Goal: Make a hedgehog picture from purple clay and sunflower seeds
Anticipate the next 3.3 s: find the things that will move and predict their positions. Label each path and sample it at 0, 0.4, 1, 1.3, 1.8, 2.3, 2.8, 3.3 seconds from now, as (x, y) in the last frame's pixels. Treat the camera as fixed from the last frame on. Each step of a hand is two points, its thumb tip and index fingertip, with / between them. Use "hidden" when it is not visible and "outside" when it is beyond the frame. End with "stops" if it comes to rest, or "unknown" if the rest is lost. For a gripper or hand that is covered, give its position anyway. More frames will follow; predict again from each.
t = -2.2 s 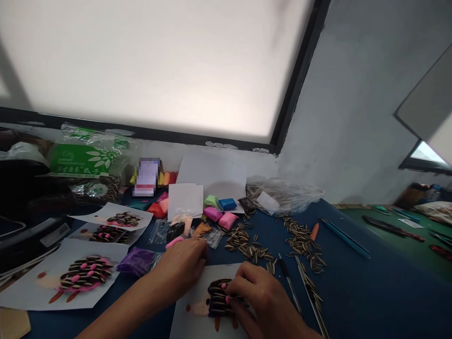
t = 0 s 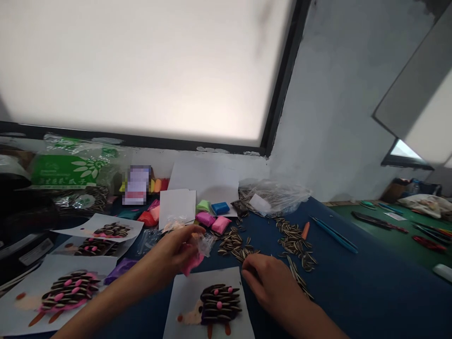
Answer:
clear bag of pink clay: (193, 257) (189, 274) (190, 276) (201, 266) (207, 271) (211, 277) (216, 282) (219, 272)
paper with clay and seed hedgehog: (209, 305) (209, 305) (209, 305) (209, 305) (205, 311) (205, 315) (209, 318) (209, 318)
left hand: (199, 244)/(206, 238) (193, 263)/(202, 252) (194, 266)/(205, 244) (212, 262)/(204, 270) (215, 274)/(208, 276) (205, 297)/(218, 287) (212, 296)/(223, 282) (226, 290)/(226, 275)
right hand: (247, 270)/(242, 277) (240, 273)/(238, 281) (245, 266)/(237, 269) (238, 268)/(233, 277) (231, 264)/(228, 268) (233, 279)/(238, 277) (229, 281)/(219, 290) (229, 282)/(222, 281)

